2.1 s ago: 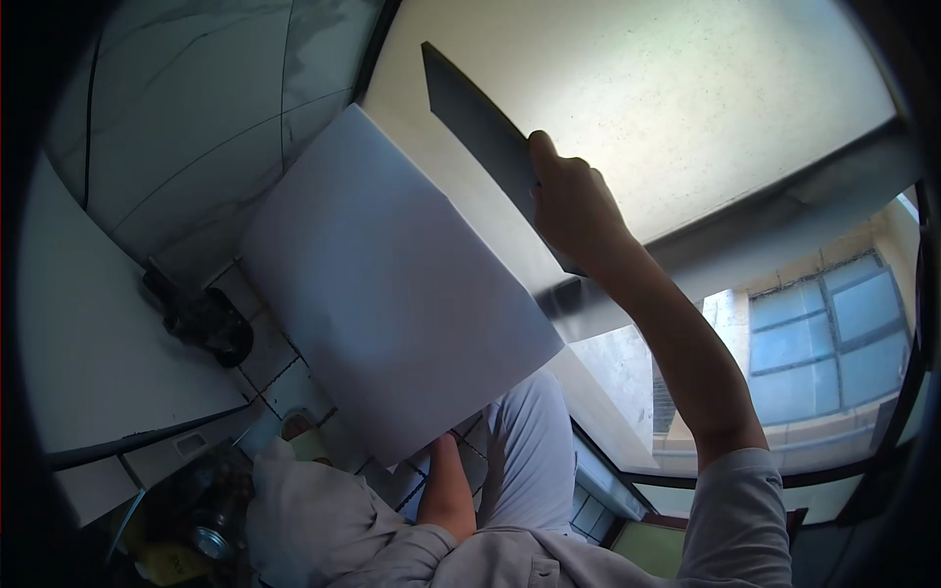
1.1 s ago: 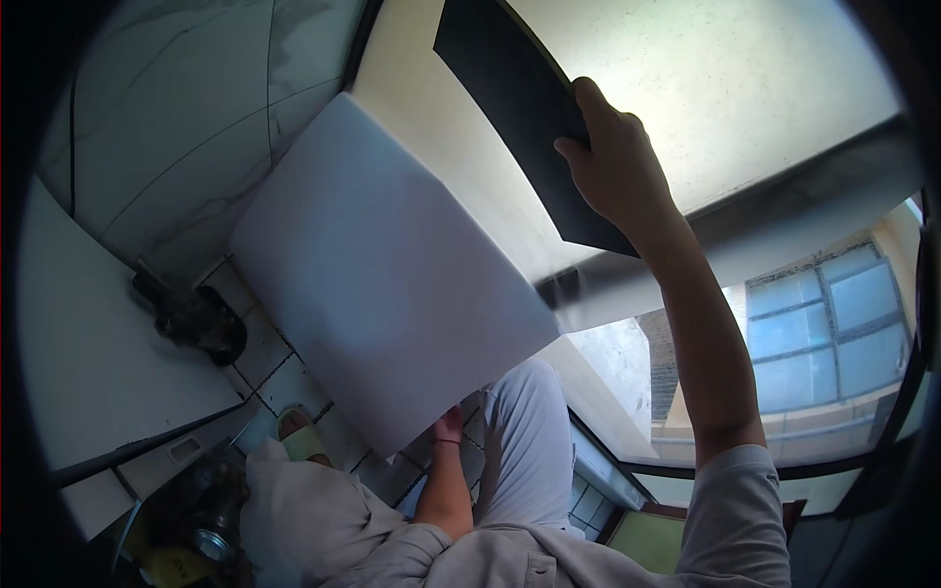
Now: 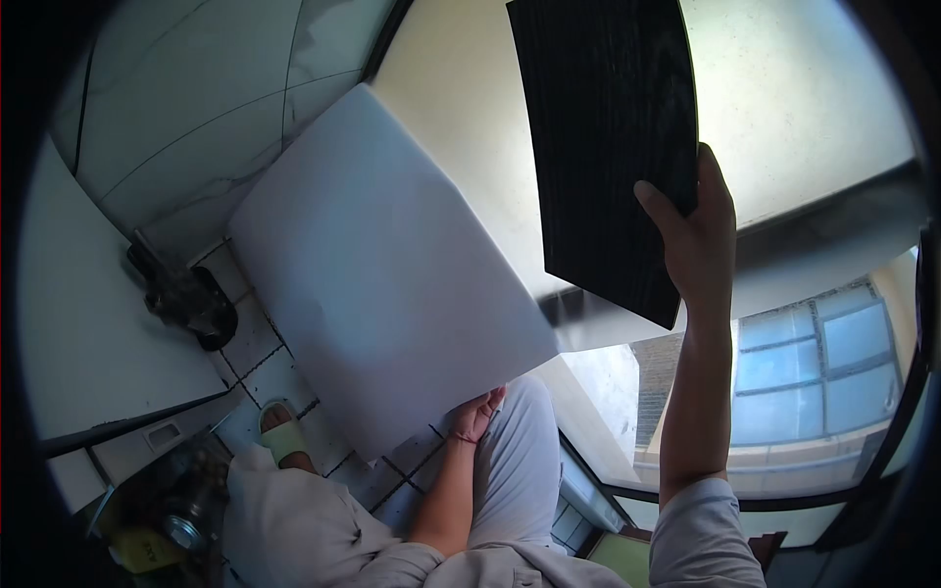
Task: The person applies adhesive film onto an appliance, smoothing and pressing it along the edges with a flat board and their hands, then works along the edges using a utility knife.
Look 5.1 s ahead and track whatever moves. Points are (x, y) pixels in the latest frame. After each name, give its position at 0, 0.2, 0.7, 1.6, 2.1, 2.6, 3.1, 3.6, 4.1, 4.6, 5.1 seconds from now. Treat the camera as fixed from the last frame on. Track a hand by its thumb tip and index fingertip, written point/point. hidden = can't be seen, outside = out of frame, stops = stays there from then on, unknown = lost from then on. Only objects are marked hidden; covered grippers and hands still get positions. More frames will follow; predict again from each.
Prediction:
flat black and tan wooden board: (606, 147) (638, 148) (641, 144) (575, 157) (525, 151) (510, 143) (503, 149) (515, 146) (488, 145) (461, 145) (415, 329)
large white frosted adhesive film sheet: (397, 269) (396, 274) (397, 286) (396, 289) (392, 277) (394, 270) (398, 270) (397, 271) (397, 271) (393, 272) (367, 194)
left hand: (486, 393)/(488, 373) (518, 395)/(524, 368) (490, 370)/(495, 356) (481, 382)/(493, 361) (479, 384)/(498, 362) (485, 378)/(501, 370) (496, 368)/(507, 364) (491, 368)/(501, 363) (484, 370)/(490, 365) (451, 382)/(459, 370) (400, 407)/(406, 397)
right hand: (642, 183)/(662, 164) (674, 184)/(694, 160) (672, 183)/(691, 165) (609, 166)/(629, 144) (562, 181)/(571, 159) (544, 166)/(550, 136) (546, 170)/(550, 147) (548, 166)/(555, 142) (535, 165)/(525, 140) (508, 169)/(499, 151) (461, 370)/(474, 343)

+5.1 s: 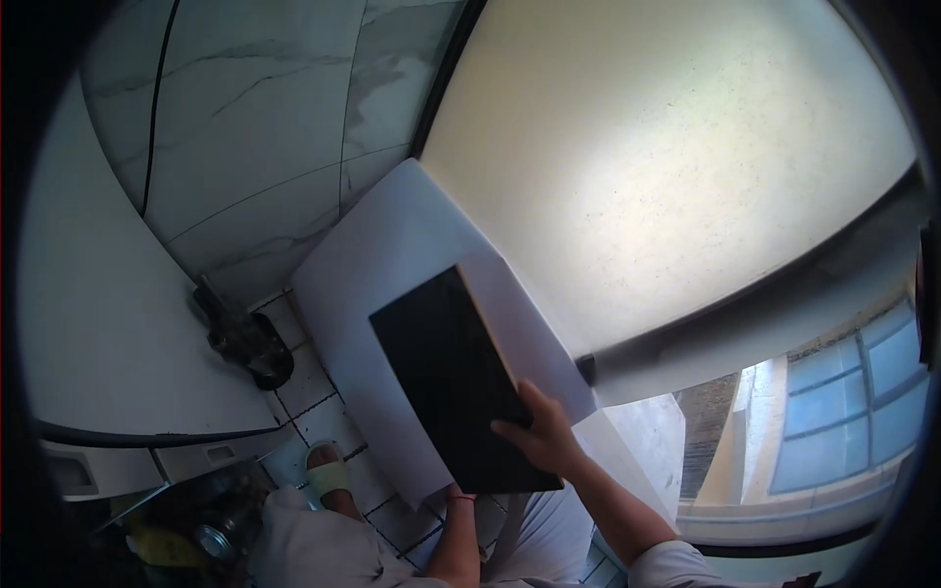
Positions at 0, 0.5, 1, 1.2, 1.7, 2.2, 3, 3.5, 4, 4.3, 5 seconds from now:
flat black and tan wooden board: (459, 385) (430, 436) (438, 430) (470, 419) (470, 483) (506, 474) (561, 449) (565, 436) (569, 445) (577, 449) (504, 270)
large white frosted adhesive film sheet: (419, 257) (441, 326) (420, 315) stops
left hand: (445, 457)/(451, 448) (444, 478)/(449, 469) (506, 474)/(516, 471) (563, 473)/(569, 468) (825, 513)/(821, 505) (817, 527)/(814, 524) (509, 203)/(480, 183) (537, 231)/(489, 204) (553, 260)/(509, 226) (530, 232)/(489, 203) (489, 307)/(486, 279)
right hand: (498, 423)/(510, 400) (468, 464)/(468, 443) (479, 457)/(477, 431) (509, 447)/(509, 421) (522, 495)/(517, 471) (547, 496)/(545, 470) (583, 490)/(586, 478) (584, 485)/(586, 469) (586, 497)/(588, 480) (590, 498)/(594, 482) (541, 353)/(550, 321)

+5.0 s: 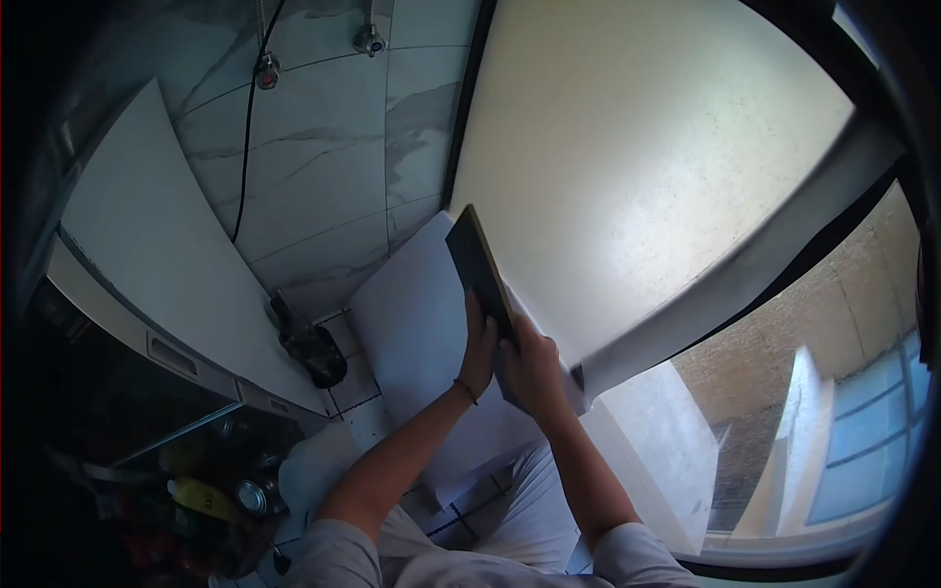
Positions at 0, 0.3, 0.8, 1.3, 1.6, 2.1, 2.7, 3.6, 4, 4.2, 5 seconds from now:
flat black and tan wooden board: (487, 287) (489, 251) (507, 217) (493, 194) (492, 213) (478, 225) (457, 205) (456, 207) (479, 226) (486, 235) (493, 243)
left hand: (480, 314)/(484, 296) (458, 261)/(509, 262) (462, 229)/(524, 228) (523, 221)/(546, 230) (528, 237)/(516, 243) (505, 242)/(496, 248) (479, 220)/(486, 229) (478, 223)/(488, 232) (501, 241)/(504, 250) (508, 253)/(525, 260) (516, 252)/(523, 257)
right hand: (506, 343)/(511, 320) (506, 304)/(502, 272) (523, 281)/(513, 237) (534, 240)/(514, 208) (532, 251)/(510, 221) (513, 261)/(495, 236) (487, 239)/(473, 218) (484, 237)/(471, 215) (508, 260)/(493, 234) (518, 277)/(505, 252) (523, 286)/(511, 262)

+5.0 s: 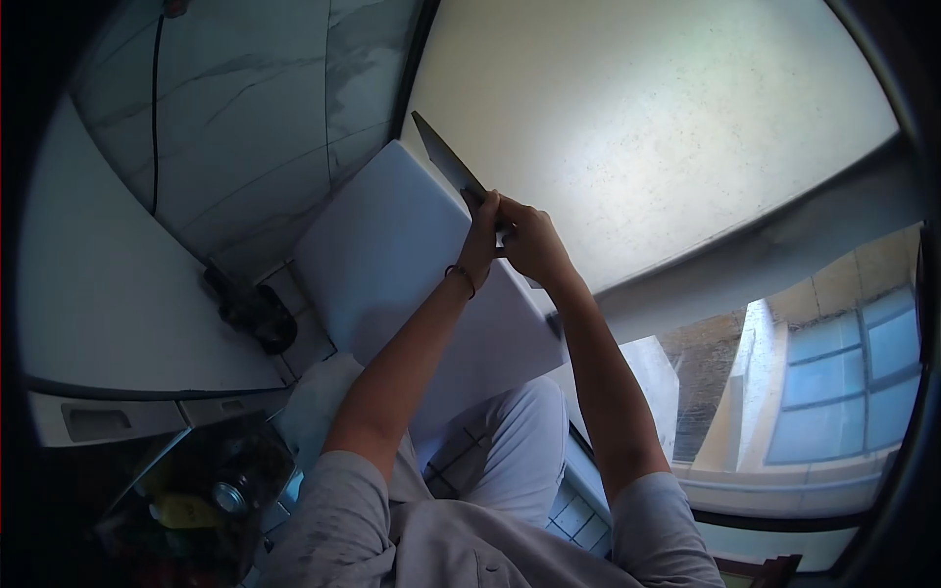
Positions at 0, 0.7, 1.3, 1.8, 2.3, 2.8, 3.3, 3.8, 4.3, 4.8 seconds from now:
flat black and tan wooden board: (463, 179) (485, 198) (497, 210) (480, 211) (459, 207) (448, 199) (447, 197) (447, 189) (407, 326) (358, 324)
large white frosted adhesive film sheet: (413, 279) (429, 298) (441, 296) (433, 295) (429, 296) (424, 300) (420, 303) (417, 305) (410, 278) (410, 278)
left hand: (492, 191)/(495, 195) (520, 379)/(529, 387) (501, 366)/(509, 357) (480, 373)/(482, 364) (469, 376)/(472, 369) (454, 381)/(459, 374) (450, 385)/(456, 378) (466, 394)/(475, 392) (559, 408)/(559, 391) (503, 240)/(476, 213)
right hand: (502, 231)/(486, 203) (516, 219)/(523, 197) (529, 238)/(537, 221) (513, 240)/(518, 226) (500, 240)/(495, 222) (487, 232)/(480, 212) (484, 225)/(478, 208) (481, 214)/(481, 195) (458, 370)/(454, 348) (433, 374)/(423, 344)

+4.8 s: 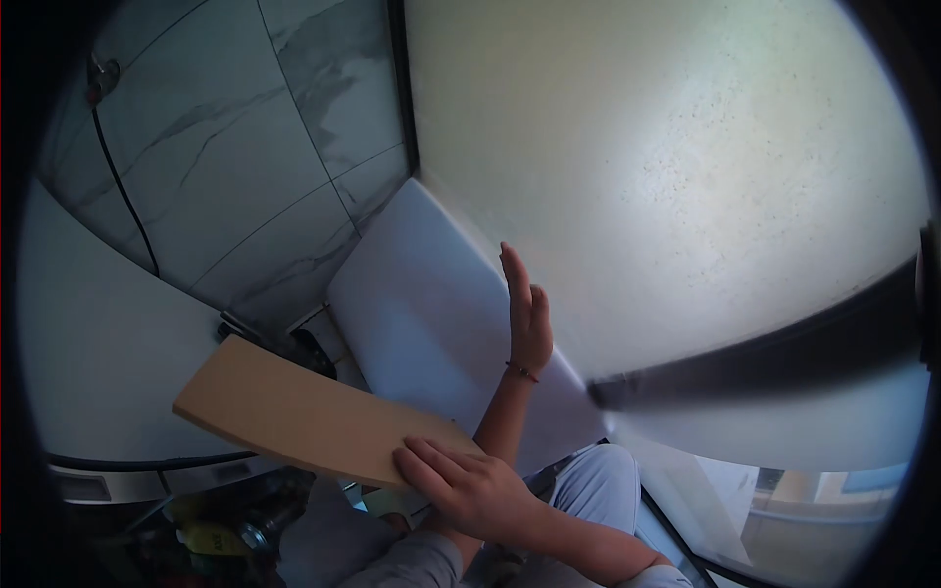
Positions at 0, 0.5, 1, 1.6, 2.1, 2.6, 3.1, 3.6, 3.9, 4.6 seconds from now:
flat black and tan wooden board: (324, 420) (296, 384) (309, 402) (315, 369) (302, 371) (571, 231) (562, 205) (540, 174) (475, 174) (448, 183)
left hand: (540, 286)/(507, 249) (488, 216)/(464, 200) (519, 257)/(488, 225) (508, 223)/(467, 202) (506, 224)/(472, 209) (540, 354)/(513, 269) (555, 314)/(521, 241) (534, 278)/(498, 217) (493, 239)/(483, 208) (475, 234)/(494, 215)
right hand: (425, 482)/(408, 449) (437, 465)/(414, 425) (420, 477)/(399, 441) (423, 457)/(399, 414) (393, 457)/(377, 418) (561, 362)/(577, 345) (545, 341)/(563, 307) (539, 307)/(549, 262) (487, 265)/(491, 224) (463, 251)/(457, 219)

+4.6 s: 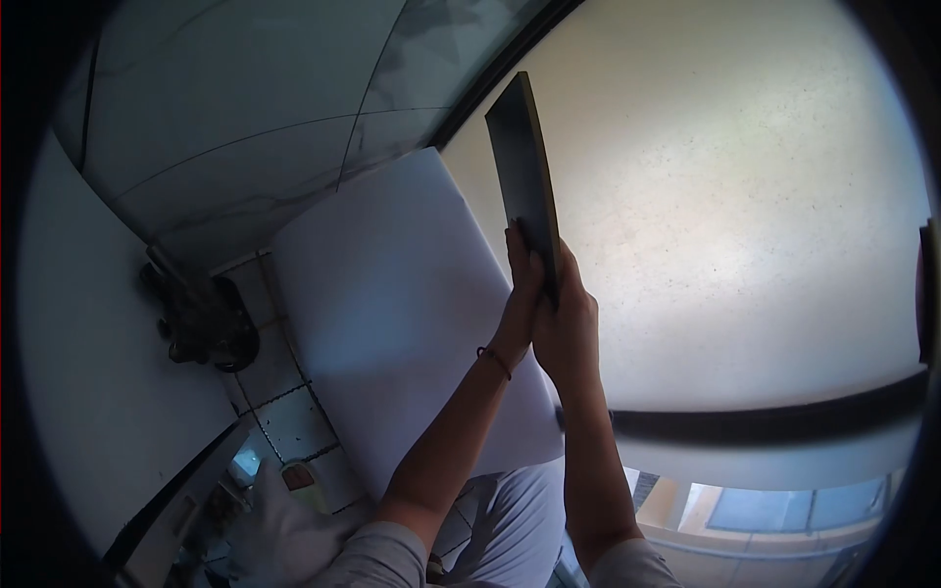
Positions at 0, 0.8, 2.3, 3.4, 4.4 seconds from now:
flat black and tan wooden board: (528, 191) (515, 187) (511, 214) (504, 198) (462, 177)
left hand: (527, 252)/(531, 232) (522, 246)/(547, 238) (516, 251)/(527, 242) (520, 247)/(548, 240) (482, 219)/(523, 214)
right hand: (548, 281)/(550, 244) (539, 266)/(536, 239) (537, 272)/(531, 242) (534, 264)/(529, 240) (487, 231)/(492, 222)

